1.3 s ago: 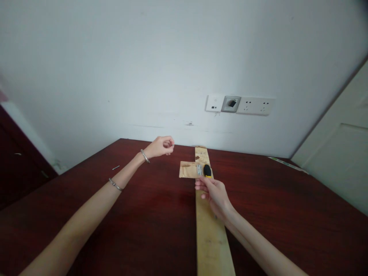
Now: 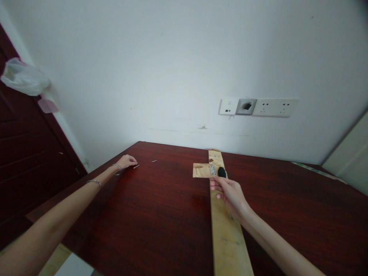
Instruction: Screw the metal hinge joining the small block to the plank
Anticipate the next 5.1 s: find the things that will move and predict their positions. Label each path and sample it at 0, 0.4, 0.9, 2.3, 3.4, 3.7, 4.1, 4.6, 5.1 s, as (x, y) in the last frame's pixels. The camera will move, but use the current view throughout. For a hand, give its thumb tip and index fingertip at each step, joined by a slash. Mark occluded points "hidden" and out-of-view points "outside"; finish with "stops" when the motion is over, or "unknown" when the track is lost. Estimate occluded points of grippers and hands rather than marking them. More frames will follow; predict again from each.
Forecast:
small wooden block: (204, 170) (207, 166) (210, 164) (203, 167) (204, 170) (204, 170) (204, 171) (204, 171) (206, 173)
metal hinge: (212, 170) (216, 167) (219, 165) (211, 168) (212, 171) (212, 171) (212, 172) (212, 171) (214, 175)
black and yellow screwdriver: (223, 176) (223, 176) (223, 176) hidden (224, 146) stops
left hand: (137, 164)/(136, 165) (147, 137)/(145, 137) (206, 150)/(203, 154) (205, 163)/(203, 163) (206, 165)/(205, 166) (206, 165)/(204, 166) (206, 166)/(205, 166) (205, 165)/(205, 166) (208, 166)/(207, 168)
right hand: (211, 177)/(210, 180) (214, 173)/(213, 177) (217, 171)/(216, 175) unknown

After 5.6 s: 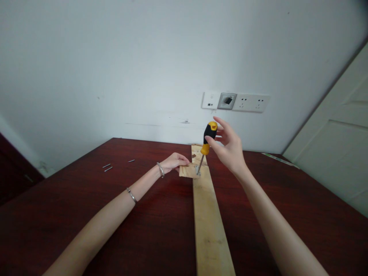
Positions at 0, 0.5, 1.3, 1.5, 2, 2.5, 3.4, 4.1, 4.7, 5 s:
small wooden block: (189, 171) (188, 172) (188, 173) (189, 173) (189, 172) (188, 173) (187, 174) (183, 163) stops
metal hinge: (197, 171) (197, 172) (197, 173) (198, 174) (197, 173) (198, 174) (198, 176) (193, 164) stops
black and yellow screwdriver: (206, 146) (206, 146) (204, 148) (204, 148) (204, 148) (202, 149) (211, 141) (209, 181) stops
left hand: (191, 164)/(190, 165) (191, 164)/(190, 166) (191, 165)/(190, 166) (191, 165)/(190, 167) (191, 165)/(190, 166) (191, 165)/(190, 167) (191, 166)/(190, 167) (184, 158)/(184, 158) stops
right hand: (208, 139)/(211, 120) (207, 139)/(209, 121) (203, 142)/(205, 124) (204, 141)/(206, 124) (203, 142)/(206, 124) (202, 142)/(206, 124) (213, 133)/(222, 113) (203, 171)/(203, 162) (199, 172)/(201, 163) (201, 164)/(203, 162)

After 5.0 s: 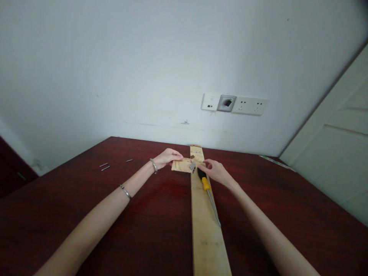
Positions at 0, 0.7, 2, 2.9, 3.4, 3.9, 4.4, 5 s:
small wooden block: (182, 165) (183, 167) (184, 169) (186, 170) (186, 169) (187, 169) (189, 170) (186, 183)
metal hinge: (193, 166) (193, 168) (195, 171) hidden hidden hidden hidden (195, 187)
silver screw: (194, 170) (194, 173) (195, 175) hidden hidden hidden hidden (195, 186)
left hand: (184, 160)/(183, 160) (186, 160)/(185, 161) (188, 163)/(187, 163) (189, 163)/(189, 164) (190, 163)/(189, 163) (189, 161)/(190, 162) (188, 182)/(192, 165) (180, 195)/(192, 185)
right hand: (199, 165)/(202, 163) (194, 170)/(191, 170) (194, 172)/(195, 173) (196, 173)/(197, 174) (197, 174)/(198, 174) (199, 174)/(198, 174) (199, 173)/(198, 174) (196, 186)/(194, 186)

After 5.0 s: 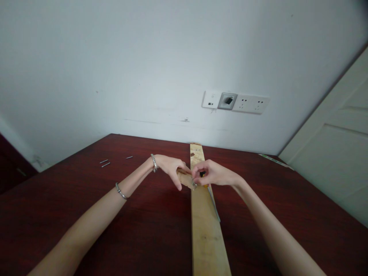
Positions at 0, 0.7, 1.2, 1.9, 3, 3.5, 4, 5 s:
small wooden block: (186, 179) (187, 174) (156, 164) (144, 167) stops
metal hinge: (194, 184) (198, 174) (195, 176) (195, 174) (198, 168) (198, 166) (199, 165) (161, 161)
silver screw: (194, 183) (199, 172) (195, 174) (195, 173) hidden (199, 166) (201, 165) (185, 166)
left hand: (180, 192)/(192, 182) (183, 186)/(189, 168) (158, 174)/(159, 159) (146, 176)/(145, 161) (204, 180)/(204, 172) (204, 178)/(209, 164) (204, 177)/(207, 164) (161, 171)/(163, 157)
right hand: (196, 183)/(194, 182) (201, 171)/(201, 172) (197, 173)/(198, 175) (196, 172)/(197, 174) (201, 173)/(201, 173) (202, 171)/(200, 170) (203, 169)/(202, 169) (187, 168)/(184, 165)

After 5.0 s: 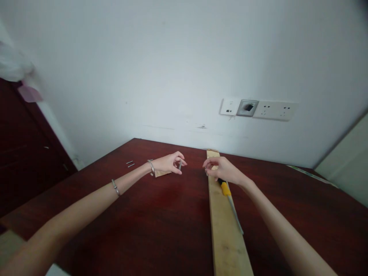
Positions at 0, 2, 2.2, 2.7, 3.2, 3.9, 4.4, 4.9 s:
metal hinge: (181, 165) (129, 162) (133, 163) (135, 166) (143, 170) (144, 177) stops
silver screw: (205, 171) (149, 186) stops
left hand: (181, 175)/(183, 161) (129, 172)/(137, 158) (135, 171)/(143, 156) (139, 173)/(146, 156) (137, 155)/(143, 150) (131, 140)/(139, 150) (138, 171)/(138, 171) (143, 178)/(139, 178)
right hand: (207, 173)/(203, 170) (142, 168)/(140, 171) (142, 165)/(138, 167) (137, 165)/(139, 161) (140, 170)/(144, 162) (144, 177)/(143, 172) stops

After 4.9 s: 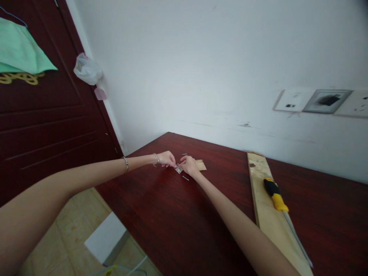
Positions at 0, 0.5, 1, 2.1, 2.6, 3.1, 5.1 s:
black and yellow screwdriver: (279, 202) (279, 202) (279, 202) (284, 203) (359, 223) (353, 216) (206, 170)
long wooden plank: (273, 215) (273, 215) (273, 215) (273, 215) (285, 230) (300, 220) (154, 146)
left hand: (179, 168)/(174, 168) (181, 171)/(173, 169) (179, 170)/(172, 168) (234, 174)/(253, 175) (262, 190)/(276, 202) (245, 167)/(272, 175) (156, 150)/(149, 146)
right hand: (179, 166)/(179, 163) (178, 166)/(179, 163) (184, 163)/(183, 163) (276, 196)/(273, 183) (338, 209)/(332, 196) (335, 203)/(331, 193) (204, 167)/(206, 160)

